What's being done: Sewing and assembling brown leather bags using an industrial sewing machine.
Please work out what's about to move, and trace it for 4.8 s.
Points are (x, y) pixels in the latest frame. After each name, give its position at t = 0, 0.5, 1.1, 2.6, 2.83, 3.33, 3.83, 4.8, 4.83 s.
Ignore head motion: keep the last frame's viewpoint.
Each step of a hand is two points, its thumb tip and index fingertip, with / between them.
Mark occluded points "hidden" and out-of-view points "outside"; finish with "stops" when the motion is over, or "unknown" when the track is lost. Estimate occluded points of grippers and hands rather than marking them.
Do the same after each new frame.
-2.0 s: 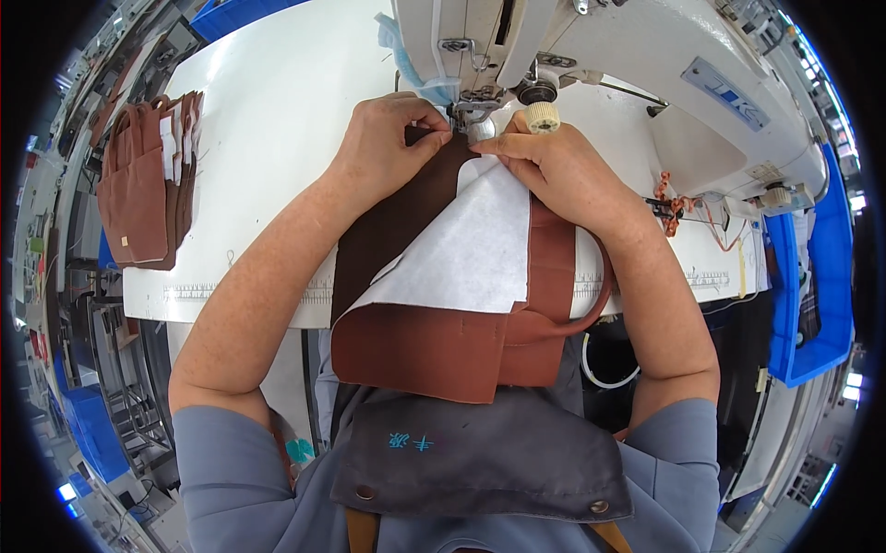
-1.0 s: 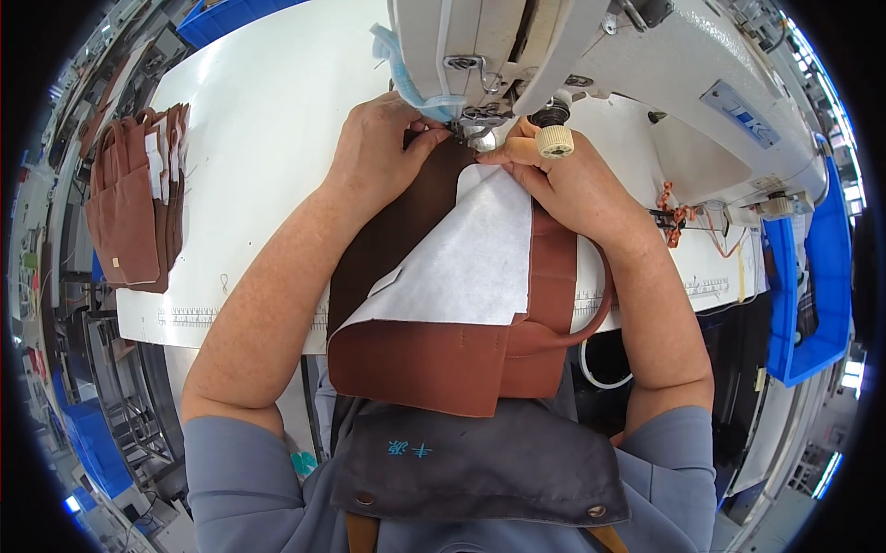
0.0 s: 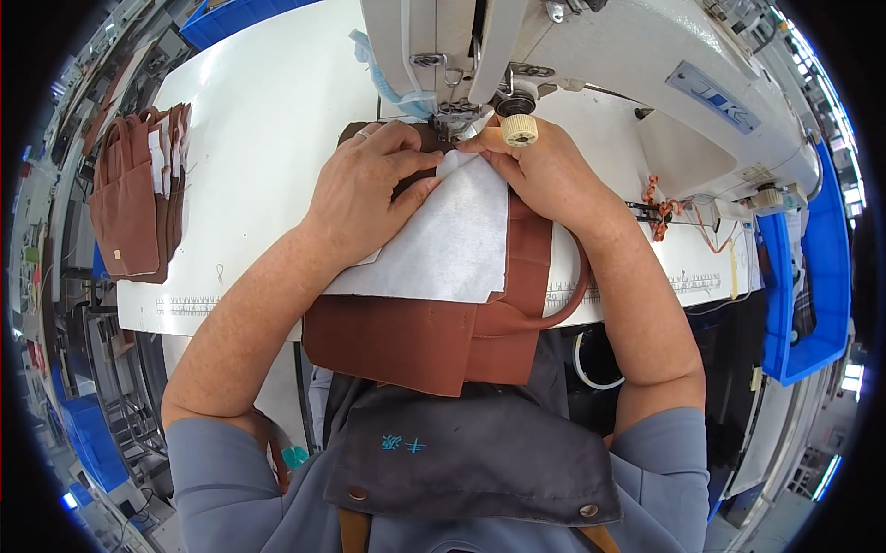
brown leather bag panel with handle and lining: (436, 270) (347, 205) (347, 186) (349, 161) (345, 157) (346, 151) stops
left hand: (430, 183)/(432, 162) (429, 190)/(426, 136) (416, 204)/(432, 165) (416, 173)/(431, 161) (416, 174)/(428, 163) (422, 158)/(432, 148) stops
right hand: (485, 153)/(468, 147) (460, 196)/(448, 169) (456, 213)/(460, 162) (460, 184)/(465, 174) (459, 185)/(462, 174) (464, 170)/(461, 157) (477, 160)/(485, 142) (528, 90)/(508, 121) (528, 92)/(507, 123)

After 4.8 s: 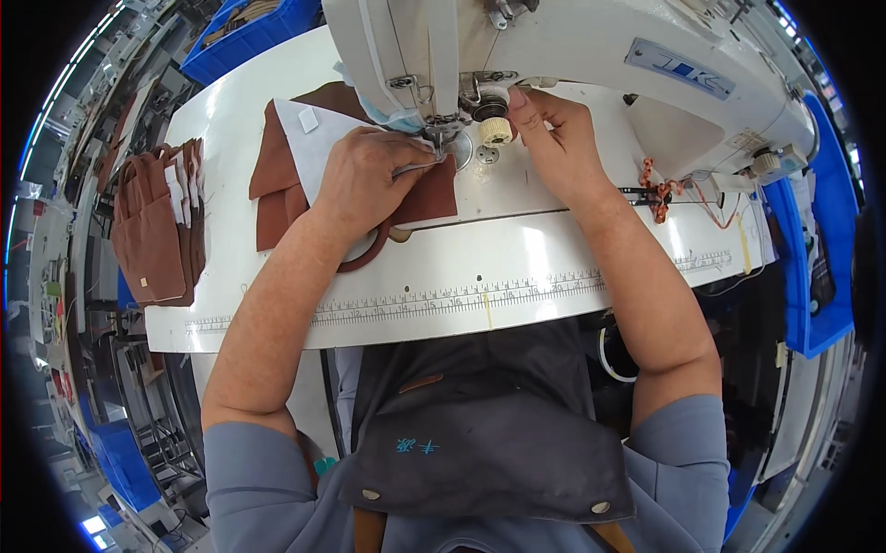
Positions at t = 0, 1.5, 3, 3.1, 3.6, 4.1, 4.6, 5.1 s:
brown leather bag panel with handle and lining: (346, 166) (347, 304) (389, 352) (377, 348) (403, 369) (419, 378) (396, 378) (391, 379)
left hand: (419, 167)/(429, 154) (369, 385)/(308, 326) (398, 285)/(357, 273) (388, 297)/(345, 285) (360, 330)/(341, 341) (388, 338)/(382, 324) (351, 342)/(343, 338) (332, 336)/(327, 329)
right hand: (505, 94)/(495, 126) (408, 225)/(398, 229) (430, 291)/(436, 281) (431, 295)/(437, 286) (435, 328)/(449, 318) (430, 337)/(460, 323) (369, 349)/(364, 319) (374, 343)/(372, 318)

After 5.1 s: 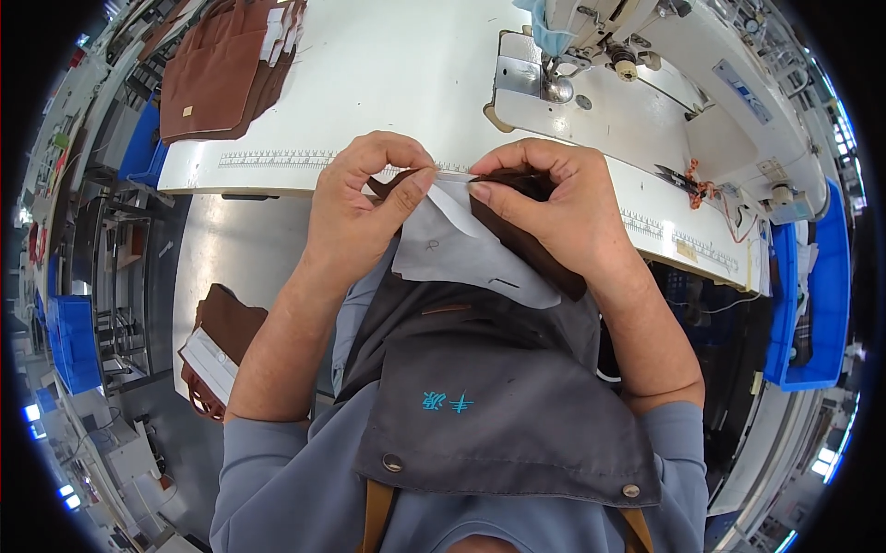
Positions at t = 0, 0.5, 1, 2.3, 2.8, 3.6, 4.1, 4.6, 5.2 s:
brown leather bag panel with handle and lining: (473, 238) (460, 180) (459, 162) (471, 127) (468, 118) (470, 113) (471, 103) (468, 85) (478, 62)
left hand: (431, 176)/(423, 171) (465, 80)/(461, 78) (533, 126)/(530, 112) (519, 96)/(529, 87) (521, 92)/(530, 84) (523, 89)/(529, 82) (521, 115)/(532, 98) (520, 94)/(528, 81) (510, 61)/(515, 52)
right hand: (479, 190)/(479, 172) (495, 151)/(494, 127) (534, 182)/(533, 156) (541, 138)/(539, 114) (539, 133)/(539, 110) (545, 129)/(548, 108) (549, 130)/(554, 112) (548, 119)/(556, 96) (552, 122)/(553, 102)

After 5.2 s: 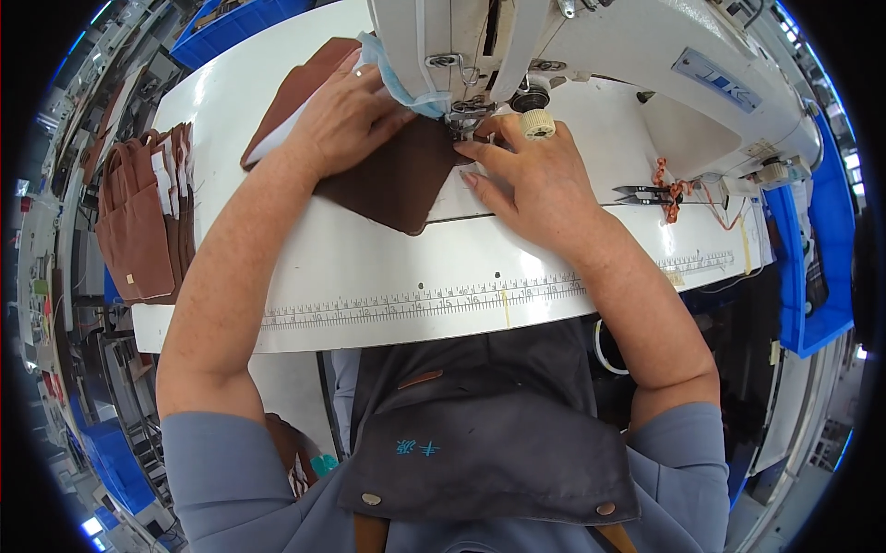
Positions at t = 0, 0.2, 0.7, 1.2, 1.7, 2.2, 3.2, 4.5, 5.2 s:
brown leather bag panel with handle and lining: (367, 135) (369, 119) (355, 110) (315, 184) (283, 365) (322, 345) (306, 505) (222, 486) (222, 486)
brown leather bag panel with handle and lining: (134, 228) (134, 228) (134, 228) (134, 228) (134, 228) (134, 228) (134, 228) (134, 228) (161, 224)
left hand: (405, 115)/(409, 97) (404, 95)/(406, 84) (415, 96)/(407, 61) (373, 149)/(336, 106) (359, 305)/(299, 230) (365, 259)/(324, 210) (321, 425)/(304, 410) (187, 412)/(175, 412) (148, 147)/(133, 150)
right hand: (472, 181)/(467, 153) (468, 182)/(461, 151) (474, 184)/(469, 150) (479, 171)/(474, 146) (457, 244)/(441, 195) (454, 237)/(451, 202) (477, 336)/(493, 297) (432, 272)/(431, 271) (329, 303)/(307, 289)

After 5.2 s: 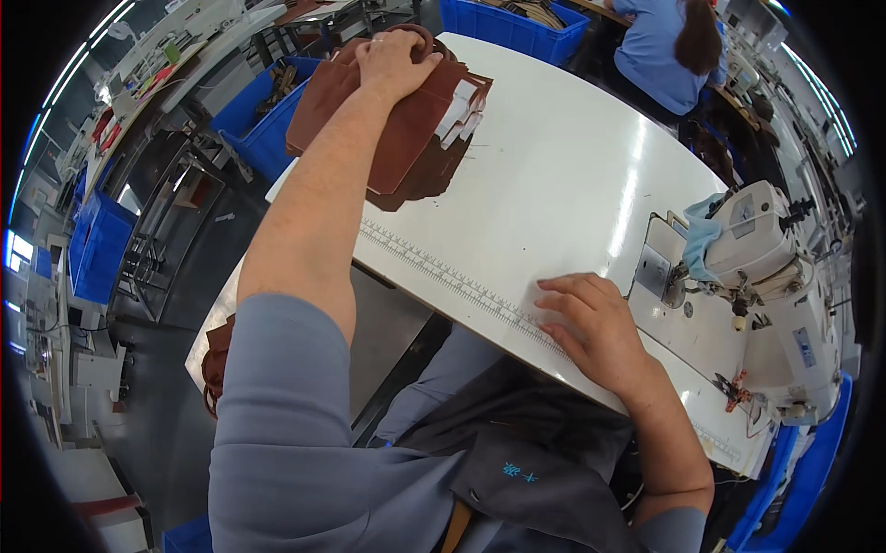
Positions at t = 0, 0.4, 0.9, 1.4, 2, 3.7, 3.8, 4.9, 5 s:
brown leather bag panel with handle and lining: (381, 122) (383, 126) (334, 120) (428, 265) (586, 382) (628, 433) (628, 434) (618, 444) (619, 441)
left hand: (442, 60)/(418, 44) (445, 59)/(419, 68) (306, 5)/(313, 35) (554, 366)/(525, 357) (646, 331)/(663, 289) (650, 399)/(668, 385) (650, 399)/(667, 384) (634, 411)/(622, 399) (638, 409)/(625, 394)
right hand: (548, 328)/(548, 308) (446, 171)/(450, 123) (432, 172)/(444, 126) (562, 180)/(522, 199) (648, 331)/(653, 305) (664, 414)/(680, 413) (664, 414)/(680, 413) (662, 428)/(670, 429) (662, 424)/(671, 427)

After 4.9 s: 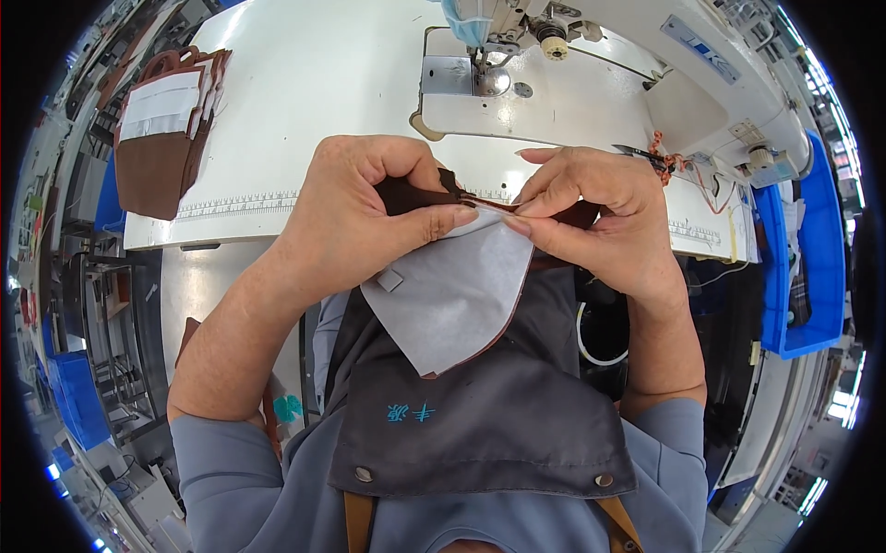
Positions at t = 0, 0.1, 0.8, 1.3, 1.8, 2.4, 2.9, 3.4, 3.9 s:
brown leather bag panel with handle and lining: (454, 270) (453, 266) (461, 202) (460, 192) (462, 189) (468, 189) (463, 182) (464, 171) (456, 165)
left hand: (460, 219)/(422, 212) (463, 215)/(421, 205) (451, 77)/(458, 72) (450, 96)/(469, 84) (470, 104)/(464, 78) (430, 107)/(471, 75) (435, 100)/(460, 72) (501, 208)/(521, 150) (480, 202)/(510, 149)
right hand: (517, 222)/(529, 219) (517, 218)/(530, 215) (520, 116)/(503, 104) (516, 115)/(504, 100) (520, 117)/(520, 111) (523, 113)/(519, 105) (518, 99)/(515, 96) (517, 102)/(511, 95) (514, 98)/(500, 87)

